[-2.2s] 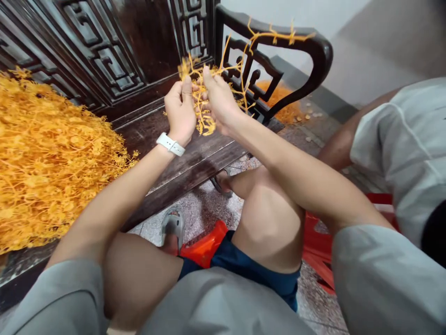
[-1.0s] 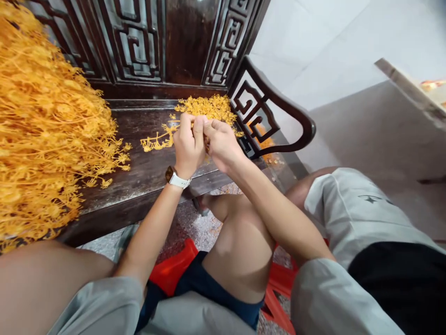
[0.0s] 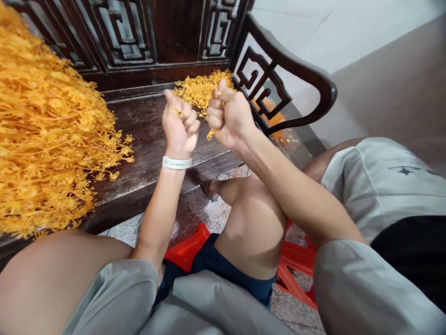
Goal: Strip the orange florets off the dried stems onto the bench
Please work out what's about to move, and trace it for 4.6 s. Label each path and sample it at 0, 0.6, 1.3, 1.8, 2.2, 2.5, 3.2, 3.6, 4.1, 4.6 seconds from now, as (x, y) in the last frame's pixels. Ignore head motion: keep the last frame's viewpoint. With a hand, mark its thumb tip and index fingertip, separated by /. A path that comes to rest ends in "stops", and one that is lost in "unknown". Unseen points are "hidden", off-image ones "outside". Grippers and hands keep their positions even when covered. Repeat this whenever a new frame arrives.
branching stem with orange florets: (213, 126) (236, 72) (205, 67) (172, 68) (225, 36) (230, 42) outside (206, 96) (222, 88) (226, 93)
left hand: (163, 82)/(186, 110) (214, 109)/(210, 114) (245, 115)/(232, 129) (194, 154)/(194, 164) (226, 112)/(229, 108) (236, 93)/(238, 84) outside (227, 65)/(216, 52) outside/(218, 51) (249, 30)/(220, 69)
right hand: (217, 65)/(222, 95) (288, 25)/(261, 74) (260, 33)/(250, 77) (232, 72)/(235, 77) (299, 24)/(279, 68) (335, 12)/(293, 62) (240, 57)/(241, 68) (218, 69)/(235, 56) (219, 81)/(235, 94) (229, 56)/(238, 75)

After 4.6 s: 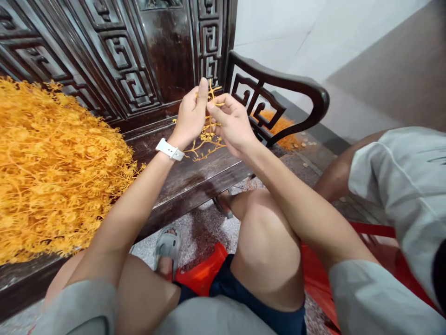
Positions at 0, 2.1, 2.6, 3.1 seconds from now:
branching stem with orange florets: (208, 121) (214, 157) (216, 148) (208, 143)
left hand: (215, 78)/(203, 104) (200, 164)/(189, 157) (187, 78)/(189, 87) unknown
right hand: (203, 97)/(215, 107) (198, 94)/(230, 119) (212, 82)/(230, 113) (213, 111)/(218, 99)

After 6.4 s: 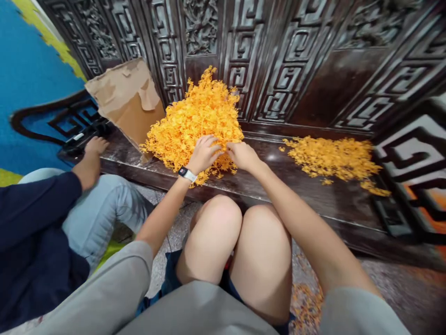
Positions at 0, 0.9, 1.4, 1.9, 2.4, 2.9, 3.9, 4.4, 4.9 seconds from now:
branching stem with orange florets: hidden hidden hidden hidden hidden hidden (290, 122) (396, 125) (303, 161)
left hand: (222, 152)/(222, 148) (243, 144)/(235, 140) unknown
right hand: (230, 151)/(228, 153) (243, 151)/(245, 144) (222, 193)/(214, 163) (238, 187)/(236, 170) (274, 171)/(274, 173) (229, 130)/(224, 122) (342, 100)/(330, 111) outside/(436, 118) (349, 131)/(355, 121)

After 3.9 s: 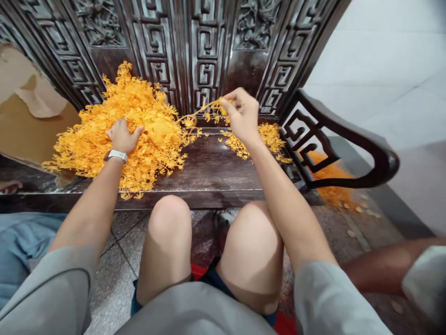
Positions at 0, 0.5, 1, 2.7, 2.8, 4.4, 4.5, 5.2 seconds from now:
branching stem with orange florets: (202, 112) (268, 106) (225, 145) (214, 127) (217, 128) (217, 121) (211, 124) (211, 121)
left hand: (141, 127)/(129, 125) (183, 115)/(177, 97) (230, 118)/(227, 133) (217, 122)/(219, 122) (220, 125)/(221, 124) (213, 100)/(214, 113) (209, 106)/(209, 115) (214, 115)/(211, 118)
right hand: (229, 89)/(230, 99) (292, 86)/(286, 99) (244, 115)/(249, 106) (216, 130)/(223, 141) (217, 130)/(222, 141) (255, 153)/(260, 158) (254, 155)/(255, 158) (242, 127)/(236, 133)

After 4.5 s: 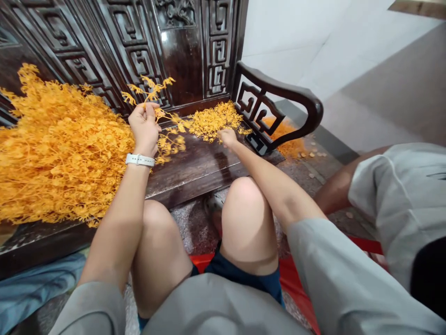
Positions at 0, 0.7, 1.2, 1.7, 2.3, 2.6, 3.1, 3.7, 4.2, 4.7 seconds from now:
branching stem with orange florets: (159, 114) (160, 111) (162, 112) (182, 99) (156, 106) (164, 110) (145, 99) (157, 110) (169, 104) (135, 104)
left hand: (148, 93)/(154, 105) (158, 104)/(159, 108) (163, 102)/(163, 109) (174, 102)/(176, 103) (144, 100)/(149, 105) (152, 101)/(156, 106) (127, 92)/(131, 97) (149, 96)/(152, 106) (158, 95)/(158, 101) (108, 86)/(117, 92)
right hand: (217, 134)/(219, 137) (193, 109)/(193, 117) (197, 113)/(200, 118) unknown

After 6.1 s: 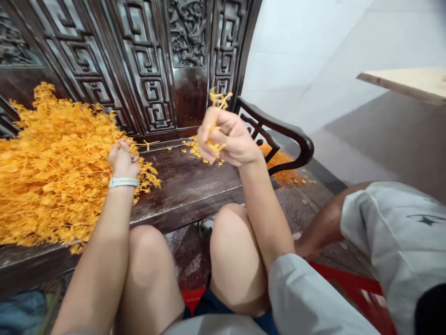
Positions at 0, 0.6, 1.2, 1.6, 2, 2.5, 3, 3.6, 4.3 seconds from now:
branching stem with orange florets: (138, 156) (188, 146) (177, 144) (167, 145) (180, 149) (173, 149) (165, 148) (177, 154) (153, 158)
left hand: (132, 110)/(143, 132) (192, 135)/(188, 140) (174, 126)/(179, 140) (164, 126)/(162, 134) (189, 138)/(183, 144) (173, 134)/(172, 136) (157, 131)/(155, 134) (187, 142)/(185, 141) (149, 137)/(150, 138)

